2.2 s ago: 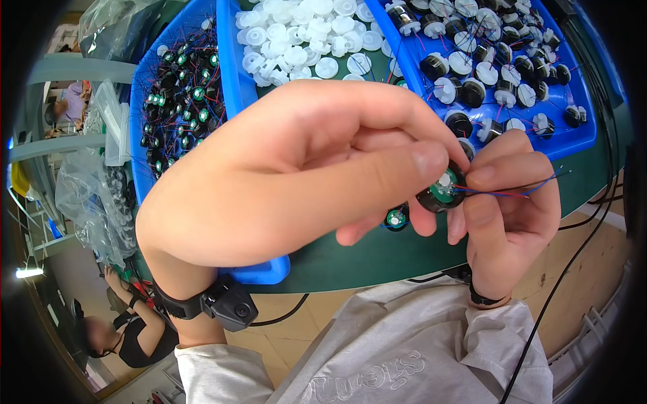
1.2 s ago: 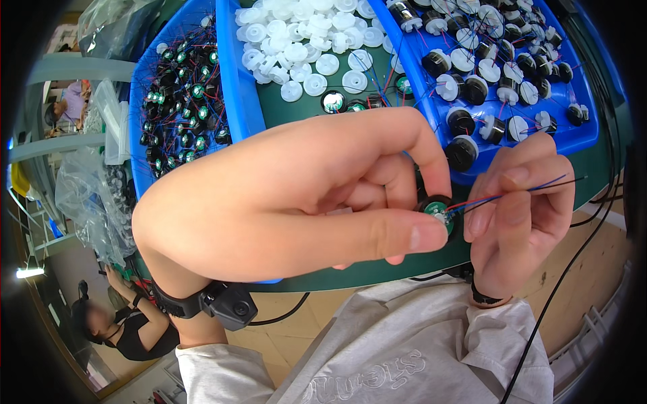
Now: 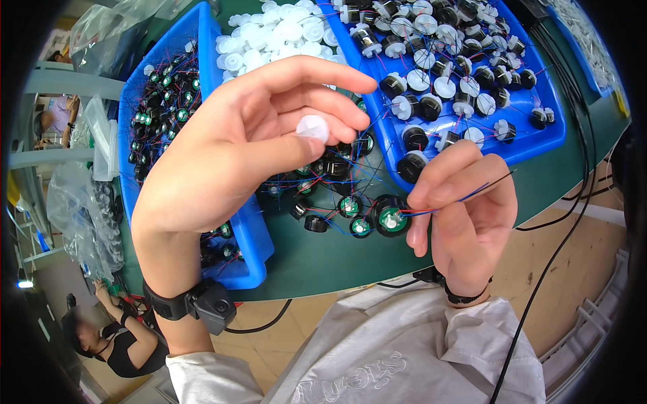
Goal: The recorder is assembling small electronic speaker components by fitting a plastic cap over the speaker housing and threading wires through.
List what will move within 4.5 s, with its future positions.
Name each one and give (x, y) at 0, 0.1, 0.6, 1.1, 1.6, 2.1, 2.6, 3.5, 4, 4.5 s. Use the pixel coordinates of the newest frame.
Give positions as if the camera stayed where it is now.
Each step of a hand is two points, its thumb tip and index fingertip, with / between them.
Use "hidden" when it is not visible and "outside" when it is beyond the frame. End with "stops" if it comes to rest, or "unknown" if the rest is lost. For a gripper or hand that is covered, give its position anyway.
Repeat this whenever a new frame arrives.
black round speaker with wires: (391, 217) (392, 226) (407, 257) (429, 275) (434, 280) (433, 287) (423, 285) (419, 283) (421, 283) hidden
white translucent plastic cap: (312, 130) (327, 136) (359, 156) (362, 173) (385, 168) (382, 193) (372, 193) (368, 188) (371, 189) (373, 191)
left hand: (335, 146)/(357, 89) (351, 146)/(358, 95) (368, 137)/(379, 97) (383, 207)/(375, 106) (369, 158)/(389, 136) (377, 169)/(377, 152) (352, 181)/(373, 172) (363, 169)/(369, 168) (368, 170)/(367, 164) (377, 168)/(372, 161)
right hand: (449, 208)/(442, 190) (448, 210)/(438, 190) (443, 221)/(430, 211) (418, 247)/(425, 248) (420, 248)/(430, 252) (408, 246)/(421, 253) (404, 242)/(409, 245) (397, 236)/(404, 241) (397, 234)/(405, 240) unknown

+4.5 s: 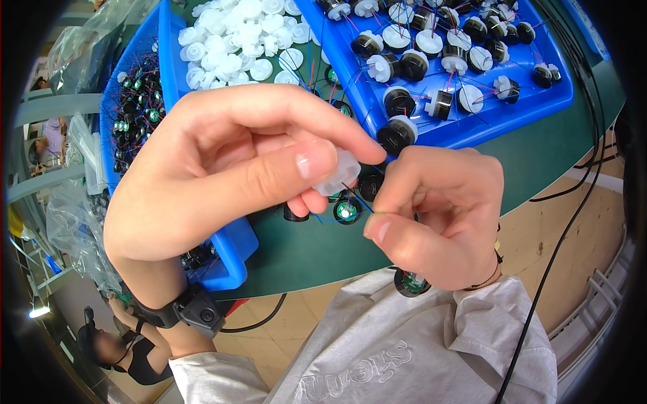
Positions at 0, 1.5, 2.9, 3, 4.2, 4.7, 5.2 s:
black round speaker with wires: hidden (407, 273) (398, 274) (397, 275) (397, 271) (391, 270) (387, 264)
white translucent plastic cap: (339, 173) (345, 184) (345, 192) (345, 192) (340, 182) (337, 184) (334, 186)
left hand: (330, 143)/(340, 135) (346, 172)/(356, 163) (351, 177)/(338, 153) (351, 179)/(336, 152) (348, 150)/(338, 152) (352, 168)/(333, 153) (344, 194)/(322, 158)

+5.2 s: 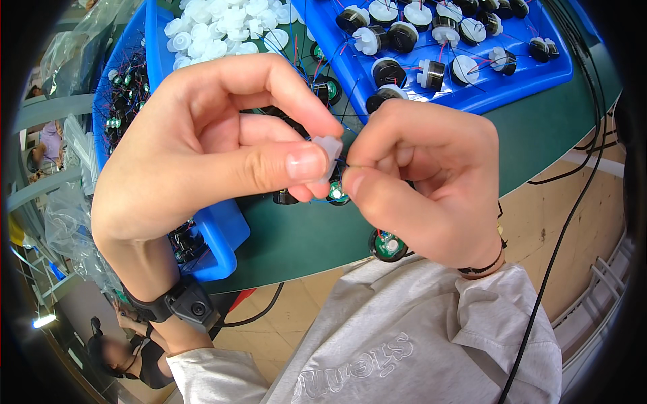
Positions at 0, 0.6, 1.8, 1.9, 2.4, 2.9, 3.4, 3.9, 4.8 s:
black round speaker with wires: (389, 244) (392, 244) hidden hidden hidden hidden (464, 212) (456, 213) (433, 187)
white translucent plastic cap: (327, 158) (330, 152) (386, 213) (386, 224) (383, 251) (373, 228) (369, 177) (369, 187) (330, 118)
left hand: (336, 162)/(314, 131) (336, 142)/(317, 126) (319, 243)/(349, 123) (344, 235)/(353, 124) (347, 273)/(349, 150) (357, 258)/(339, 147) (360, 205)/(328, 106) (364, 213)/(338, 118) (171, 105)/(261, 72)
right hand: (357, 185)/(366, 188) (364, 187)/(367, 192) (414, 238)/(446, 208) (414, 239)/(453, 208) (411, 261)/(446, 251) (413, 223)/(423, 221) (428, 201)/(433, 161) (412, 184)/(427, 166) (423, 185)/(418, 139)

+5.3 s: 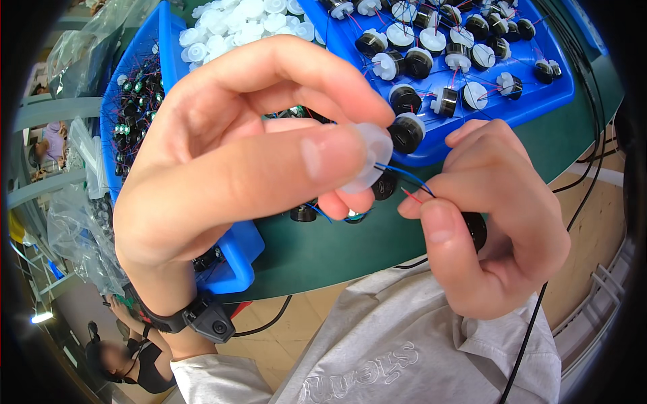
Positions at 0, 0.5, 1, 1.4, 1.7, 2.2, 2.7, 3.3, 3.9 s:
black round speaker with wires: (472, 231) (466, 238) (457, 249) (463, 196) (473, 219) (474, 208) (493, 195) (476, 206) (501, 262)
white translucent plastic cap: (367, 158) (378, 157) (389, 177) (383, 156) (385, 166) (392, 157) (393, 148) (397, 157) (399, 234)
left hand: (350, 134)/(338, 101) (372, 145)/(352, 109) (321, 245)/(344, 135) (339, 160)/(316, 103) (348, 215)/(342, 103) (376, 181)/(340, 104) (364, 182)/(339, 108) (351, 203)/(340, 101) (300, 316)/(339, 147)
right hand: (438, 208)/(432, 200) (425, 220)/(418, 213) (422, 235)/(411, 229) (439, 196)/(455, 132) (433, 181)/(435, 162) (432, 182)/(447, 157) (449, 170)/(458, 148) (439, 187)/(448, 153) (452, 230)/(471, 210)

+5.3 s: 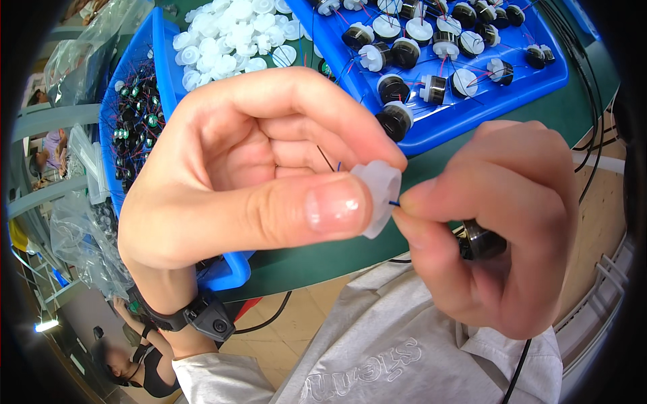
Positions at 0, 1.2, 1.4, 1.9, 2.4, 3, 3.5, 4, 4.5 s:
black round speaker with wires: (484, 240) (475, 255) (468, 245) (449, 196) (442, 198) (430, 193) (425, 180) (413, 182) (413, 202)
white translucent plastic cap: (378, 197) (382, 189) (388, 191) (379, 182) (375, 174) (380, 185) (382, 184) (383, 182) (396, 176)
left hand: (407, 206)/(353, 143) (415, 212)/(359, 149) (388, 239)/(367, 147) (383, 271)/(372, 127) (365, 271)/(345, 129) (373, 271)/(360, 143) (348, 258)/(324, 150) (352, 243)/(323, 139) (368, 225)/(347, 58)
right hand: (416, 206)/(427, 183) (434, 216)/(435, 216) (432, 213)/(428, 207) (436, 243)/(466, 146) (435, 236)/(459, 164) (422, 248)/(445, 165) (412, 232)/(439, 154) (398, 233)/(427, 151) (397, 228)/(426, 149)

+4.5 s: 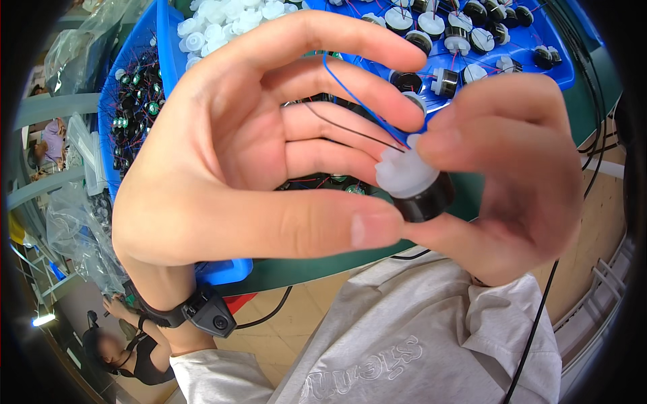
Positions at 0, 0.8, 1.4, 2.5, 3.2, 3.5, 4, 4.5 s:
black round speaker with wires: (424, 196) (446, 182) (432, 186) (425, 370) (460, 355) (445, 365) (442, 363) (450, 362)
white translucent plastic cap: (406, 170) (422, 170) (415, 167) (415, 360) (465, 344) (447, 352) stops
left hand: (382, 219)/(355, 48) (375, 182)/(334, 146) (376, 166)/(342, 129) unknown
right hand: (405, 223)/(441, 141) (390, 187)/(415, 126) (394, 173)/(422, 124) (363, 361)/(434, 377) (430, 348)/(488, 337) (426, 363)/(471, 367) (436, 351)/(458, 373) (428, 345)/(455, 383)

